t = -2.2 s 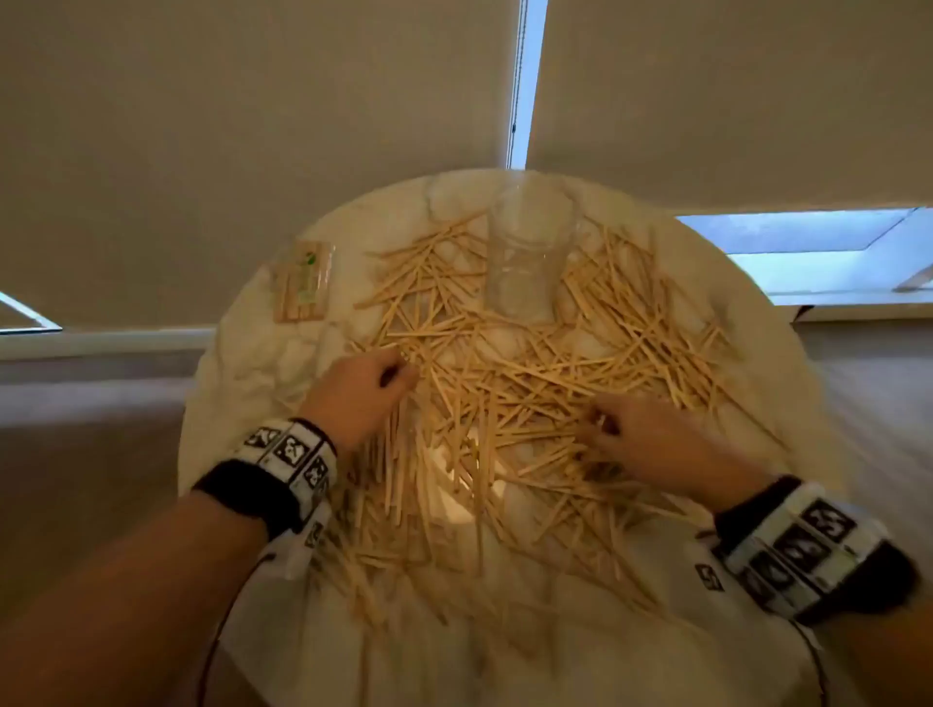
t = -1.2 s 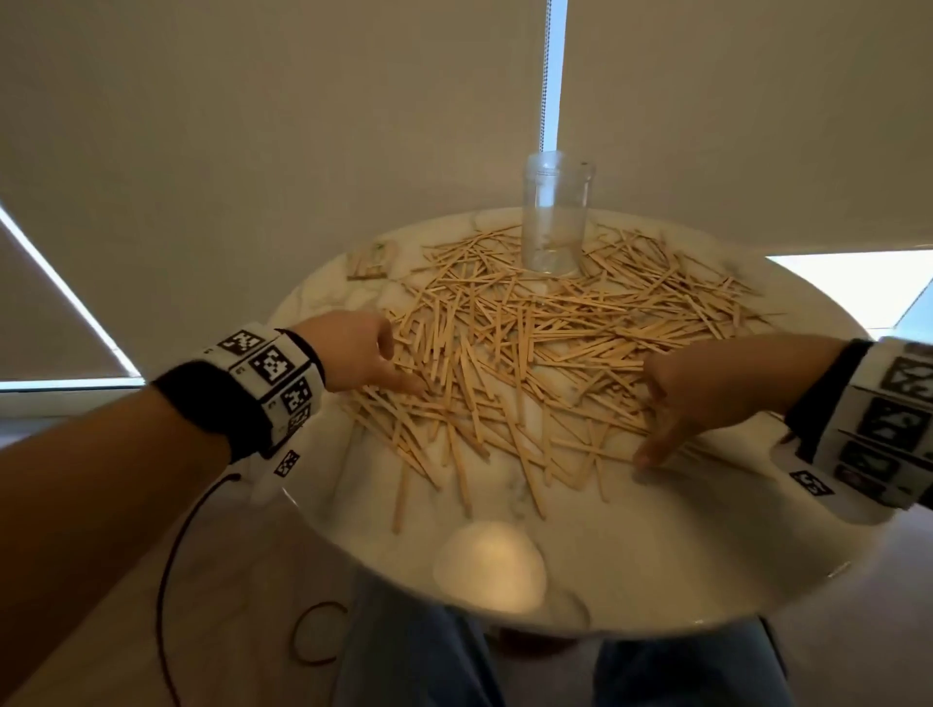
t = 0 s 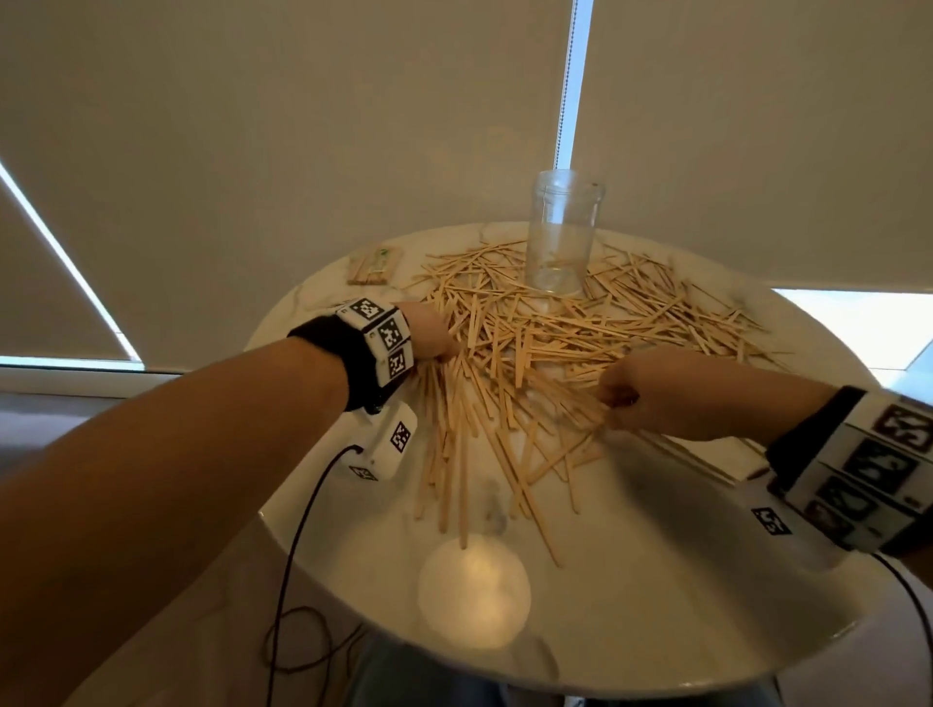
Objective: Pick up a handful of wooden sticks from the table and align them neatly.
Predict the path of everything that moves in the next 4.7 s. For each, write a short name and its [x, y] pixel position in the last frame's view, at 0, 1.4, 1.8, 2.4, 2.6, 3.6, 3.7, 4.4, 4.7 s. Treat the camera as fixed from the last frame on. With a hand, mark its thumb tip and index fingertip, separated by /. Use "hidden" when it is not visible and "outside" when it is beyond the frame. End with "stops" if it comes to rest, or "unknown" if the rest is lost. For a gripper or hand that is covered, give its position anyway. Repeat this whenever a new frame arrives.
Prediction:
bundle of wooden sticks: hidden [558, 232] [531, 235] [529, 234] [538, 223] [627, 202] [630, 201] [650, 155] [536, 152]
left hand: [455, 347]/[432, 353] [560, 194]/[584, 245] [535, 221]/[548, 237] [536, 223]/[550, 230] [551, 224]/[558, 213] [624, 229]/[651, 223] [632, 225]/[649, 228] [642, 190]/[653, 204] [545, 137]/[559, 169]
right hand: [604, 417]/[607, 420] [555, 234]/[550, 250] [536, 257]/[542, 248] [550, 217]/[543, 224] [581, 205]/[574, 213] [659, 113]/[687, 36] [660, 118]/[697, 17] [675, 67]/[690, 30] [582, 163]/[608, 122]

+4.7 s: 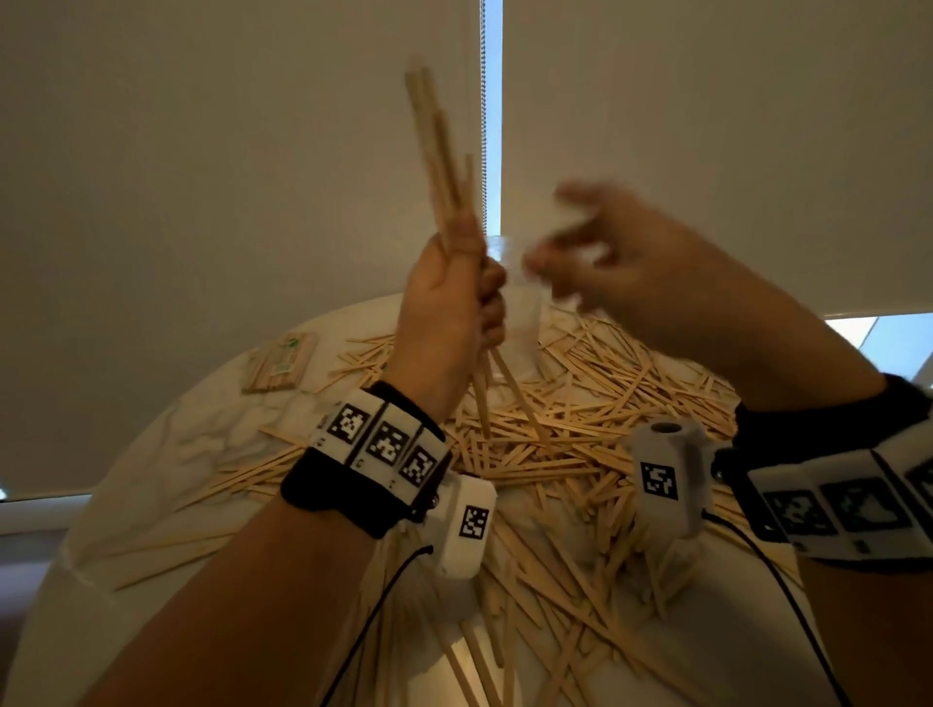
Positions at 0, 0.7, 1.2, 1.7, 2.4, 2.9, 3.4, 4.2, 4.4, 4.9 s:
bundle of wooden sticks: [459, 233] [393, 272] [288, 256] [435, 271] [580, 297] [442, 266] [471, 273] [522, 321] [524, 318] [540, 333]
left hand: [468, 214]/[492, 253] [366, 211]/[394, 239] [286, 239]/[319, 251] [446, 240]/[462, 267] [620, 317]/[615, 333] [456, 199]/[471, 253] [465, 225]/[499, 252] [461, 223]/[447, 227] [473, 223]/[509, 254] [548, 271]/[538, 330]
right hand: [524, 250]/[548, 190] [462, 366]/[477, 395] [575, 365]/[589, 391] [470, 363]/[478, 382] [611, 132]/[570, 130] [530, 214]/[517, 197] [474, 333]/[480, 326] [514, 326]/[518, 332] [513, 326]/[515, 320] [542, 350]/[553, 356]

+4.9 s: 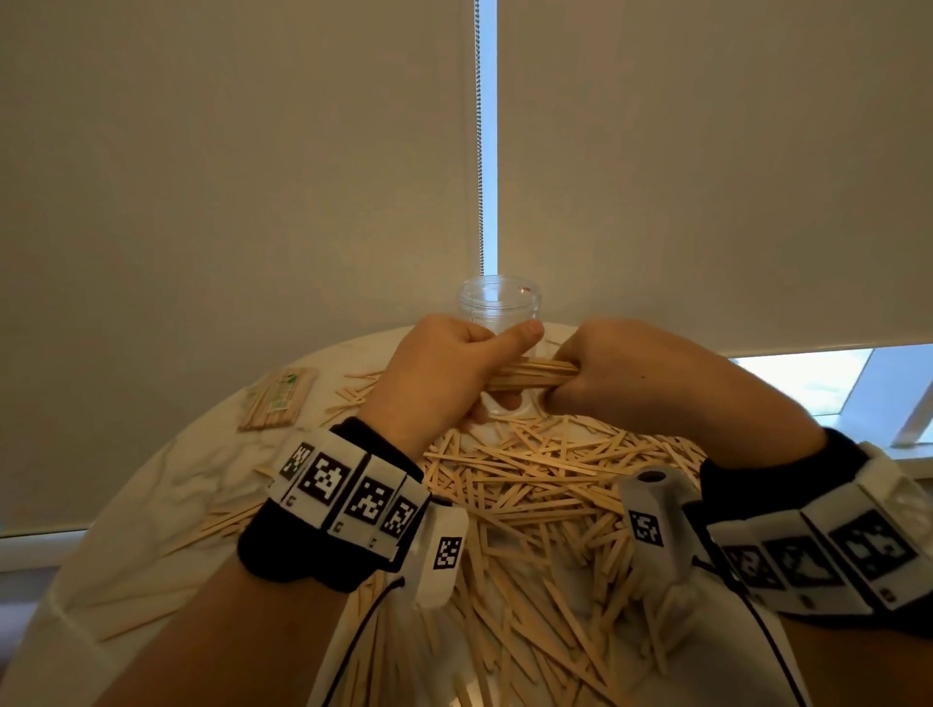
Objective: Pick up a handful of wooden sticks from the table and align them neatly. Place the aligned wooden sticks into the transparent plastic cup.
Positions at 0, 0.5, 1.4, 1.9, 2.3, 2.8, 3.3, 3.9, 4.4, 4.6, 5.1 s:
bundle of wooden sticks: [532, 375] [505, 359] [506, 353] [506, 371] stops
bundle of wooden sticks: hidden hidden hidden hidden hidden hidden [347, 584] [475, 474] [393, 441] [377, 429] [379, 458]
left hand: [538, 316]/[530, 372] [498, 314]/[513, 345] [519, 329]/[457, 280] [429, 383]/[413, 408] [440, 667]/[335, 680] [437, 590]/[396, 587] [363, 551]/[383, 566] [489, 412]/[507, 445] [402, 398]/[426, 426] [385, 374]/[402, 421] [395, 404]/[417, 456]
right hand: [535, 391]/[546, 396] [507, 317]/[554, 368] [474, 288]/[508, 298] [574, 464]/[630, 466] [601, 620]/[639, 581] [606, 603]/[650, 603] [624, 517]/[629, 528] [482, 495]/[472, 507] outside/[592, 697] [576, 690]/[604, 699] [629, 618]/[636, 625]

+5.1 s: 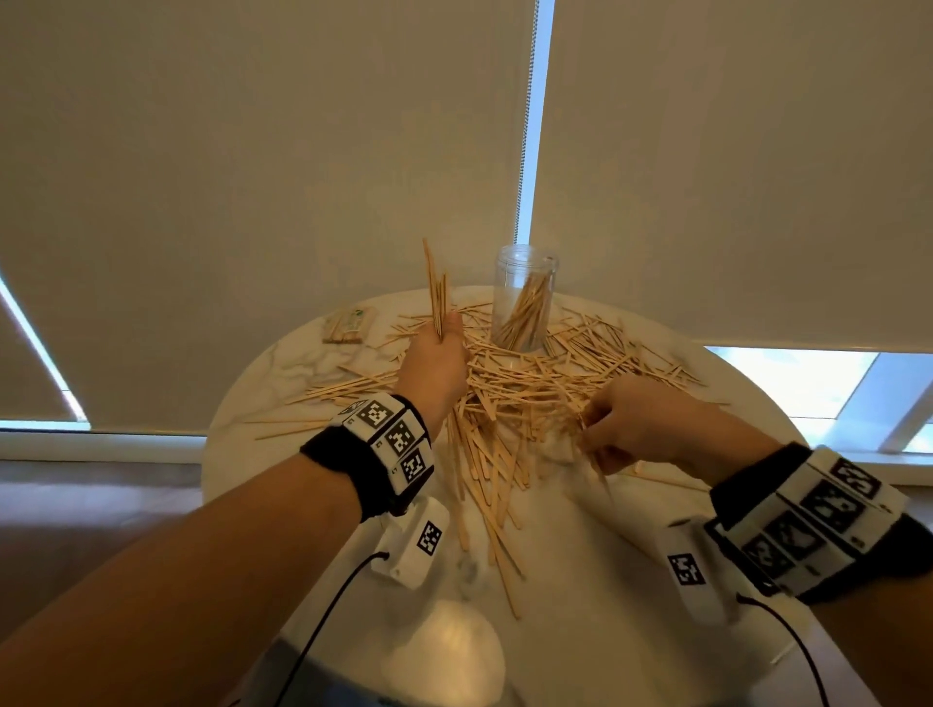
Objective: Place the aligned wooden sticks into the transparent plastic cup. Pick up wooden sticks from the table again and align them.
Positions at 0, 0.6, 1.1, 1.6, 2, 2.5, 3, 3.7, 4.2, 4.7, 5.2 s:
bundle of wooden sticks: [443, 338] [478, 335] [445, 299] [446, 289] [473, 297] [526, 350] [528, 355] [538, 343] [526, 337] [567, 221] [528, 287]
left hand: [456, 306]/[466, 341] [488, 277]/[510, 317] [445, 261]/[466, 281] [455, 260]/[466, 280] [492, 294]/[496, 333] [561, 359]/[550, 381] [559, 405]/[546, 349] [523, 314]/[538, 338] [515, 308]/[510, 349] [535, 273]/[483, 255] [539, 283]/[503, 256]
right hand: [583, 441]/[586, 446] [515, 356]/[513, 352] [459, 379]/[492, 386] [471, 425]/[475, 431] [512, 316]/[521, 340] [536, 294]/[528, 295] [515, 337]/[545, 369] [554, 302]/[573, 355] [527, 310]/[547, 333] [576, 205]/[589, 229] [528, 262]/[532, 265]

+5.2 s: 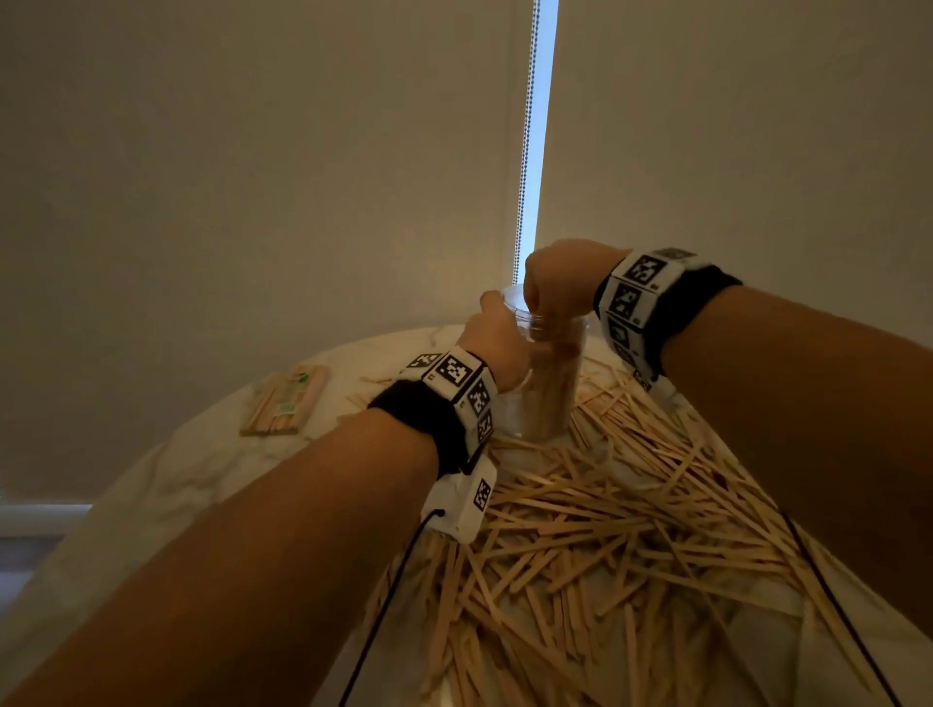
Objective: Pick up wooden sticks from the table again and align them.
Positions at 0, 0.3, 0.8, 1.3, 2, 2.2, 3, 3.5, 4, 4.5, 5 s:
bundle of wooden sticks: [550, 357] [536, 390] [536, 390] [536, 390] [536, 390] [536, 390] [536, 390] hidden hidden hidden hidden
bundle of wooden sticks: hidden hidden hidden hidden outside outside outside [609, 619] [540, 560] [485, 524] [592, 592]
left hand: [565, 345]/[506, 299] [583, 376]/[504, 328] outside outside outside/[433, 680] outside/[458, 683] [442, 639]/[451, 694] [488, 552]/[521, 599] [545, 483]/[585, 516] [496, 441]/[527, 489] [666, 499]/[671, 590]
right hand: [543, 308]/[551, 316] [527, 282]/[548, 295] [640, 574]/[770, 635] [590, 700]/[626, 679] outside/[658, 678] outside/[642, 684] [672, 704]/outside [607, 610]/[606, 633] [550, 545]/[538, 604] [542, 539]/[569, 465] [611, 375]/[577, 352]

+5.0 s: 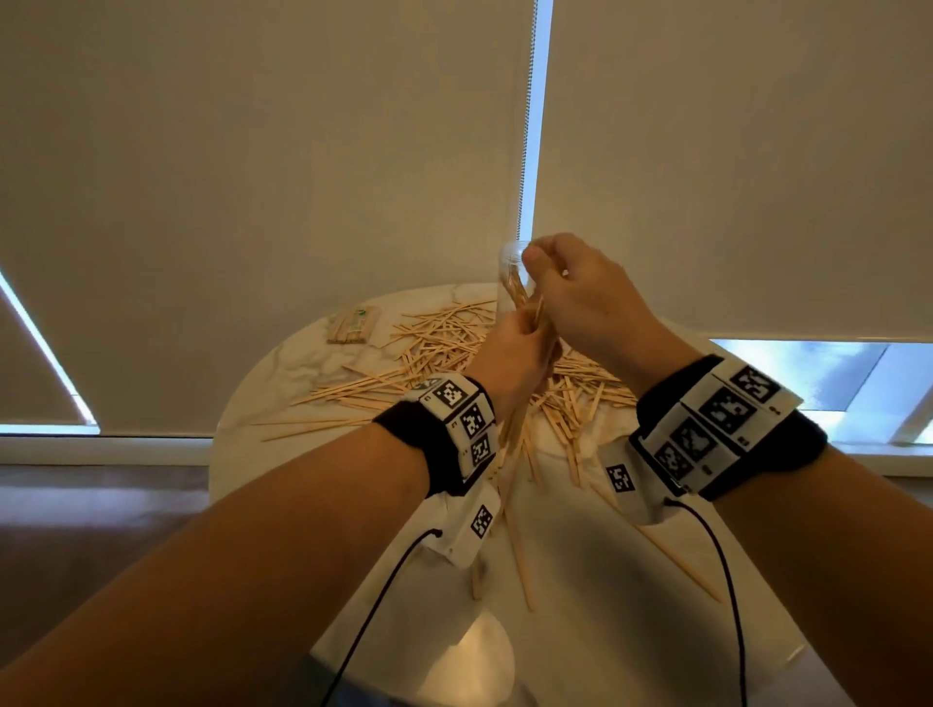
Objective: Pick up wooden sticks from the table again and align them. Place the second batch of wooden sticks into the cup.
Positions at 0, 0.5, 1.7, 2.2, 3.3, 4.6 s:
bundle of wooden sticks: [532, 343] [493, 310] [549, 349] [524, 328] [524, 278] [528, 320]
left hand: [563, 303]/[563, 339] [496, 244]/[499, 297] [476, 274]/[490, 318] [523, 313]/[525, 330] [552, 286]/[518, 259] [437, 489]/[423, 496]
right hand: [535, 244]/[529, 246] [494, 385]/[494, 413] [596, 320]/[613, 360] [534, 321]/[530, 322] [502, 247]/[533, 260] [632, 527]/[647, 533]

